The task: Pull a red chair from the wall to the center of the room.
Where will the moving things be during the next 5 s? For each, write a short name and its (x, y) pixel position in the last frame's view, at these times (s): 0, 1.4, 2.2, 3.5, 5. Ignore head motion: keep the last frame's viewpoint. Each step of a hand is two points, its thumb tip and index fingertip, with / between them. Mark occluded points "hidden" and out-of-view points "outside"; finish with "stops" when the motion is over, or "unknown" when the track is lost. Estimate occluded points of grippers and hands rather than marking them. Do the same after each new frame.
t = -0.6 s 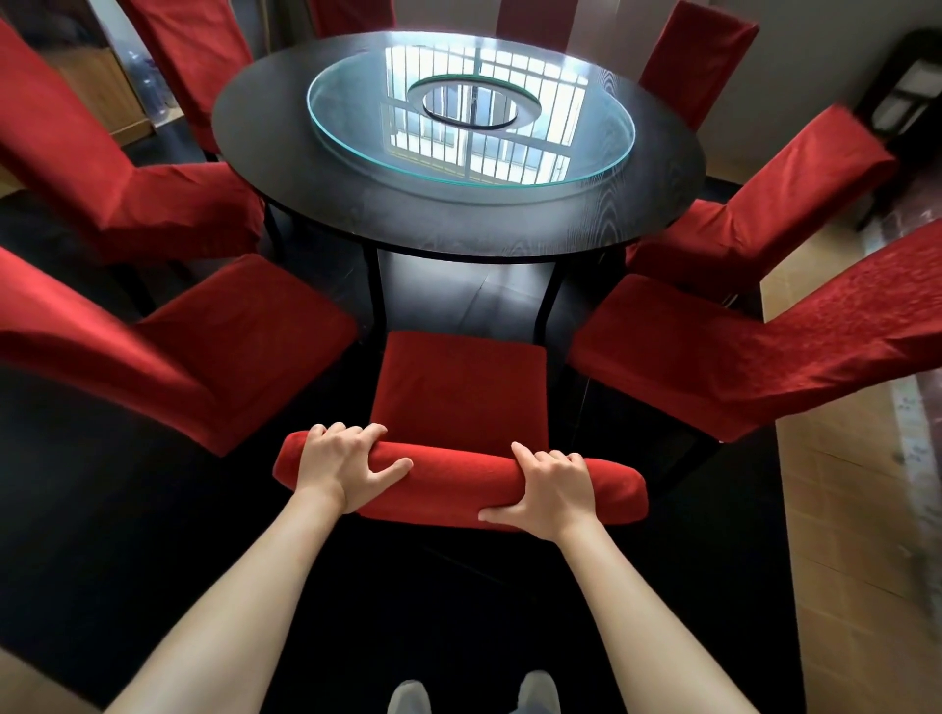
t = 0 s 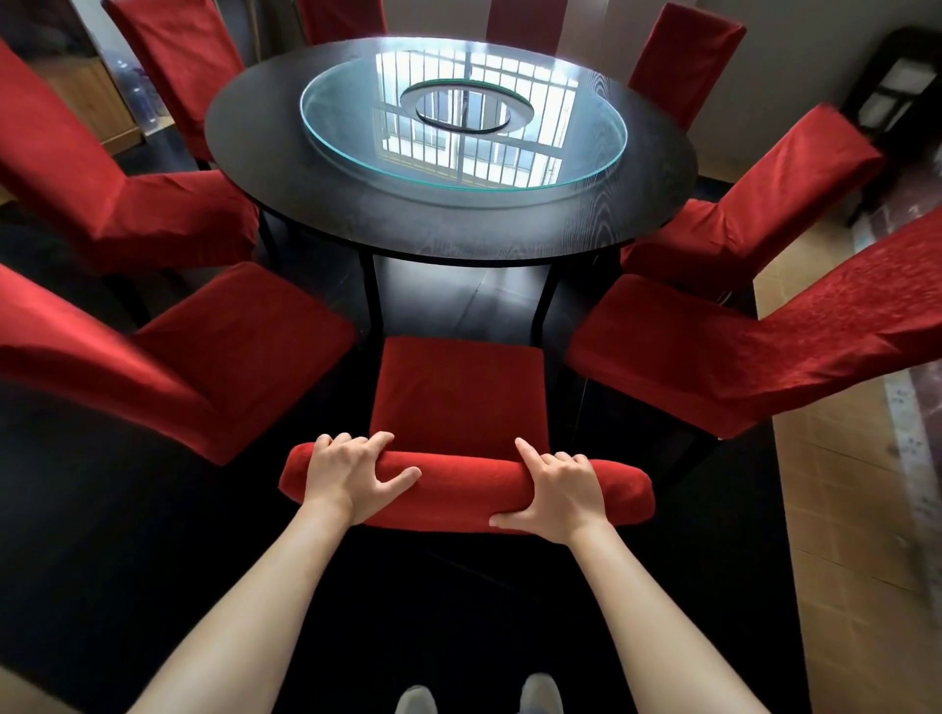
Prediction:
left hand: (415, 466)/(388, 430) (361, 447)/(325, 397) outside outside outside
right hand: (489, 516)/(521, 432) (443, 457)/(460, 399) outside/(9, 364) outside/(3, 231) outside/(27, 326)

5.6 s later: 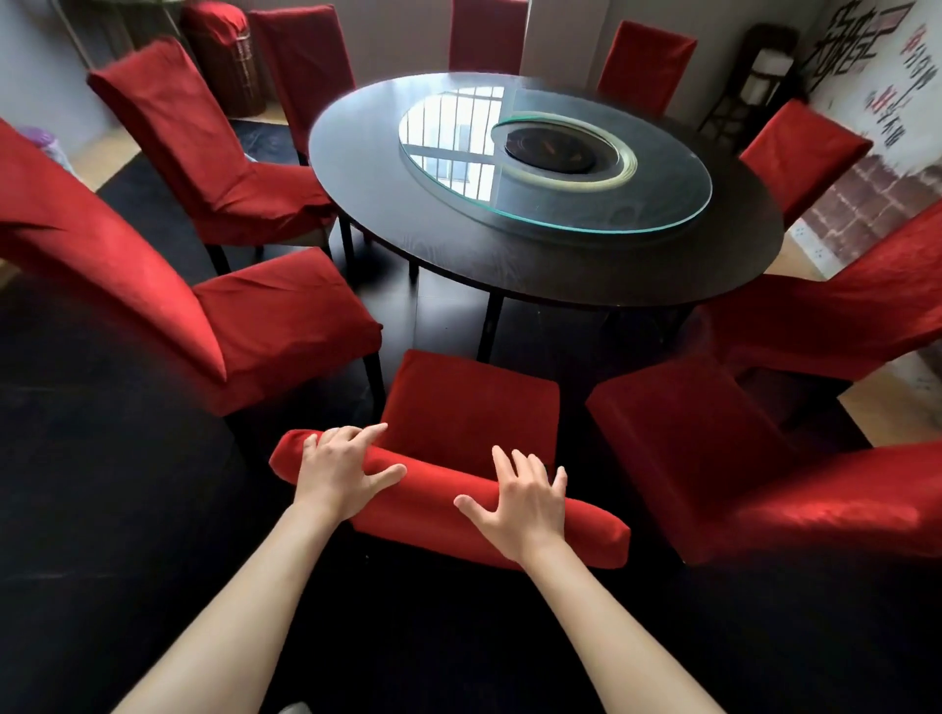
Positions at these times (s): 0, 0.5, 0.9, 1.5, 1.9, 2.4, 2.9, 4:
left hand: (402, 461)/(382, 418) (125, 353)/(108, 312) (13, 299)/(4, 256) outside outside/(3, 134) (8, 164)/(40, 142) (18, 154)/(60, 144) (14, 153)/(60, 137)
right hand: (457, 491)/(500, 442) (218, 398)/(268, 341) (75, 337)/(130, 287) outside/(40, 185) outside/(40, 165) outside/(55, 183) outside/(72, 185) outside/(68, 195)

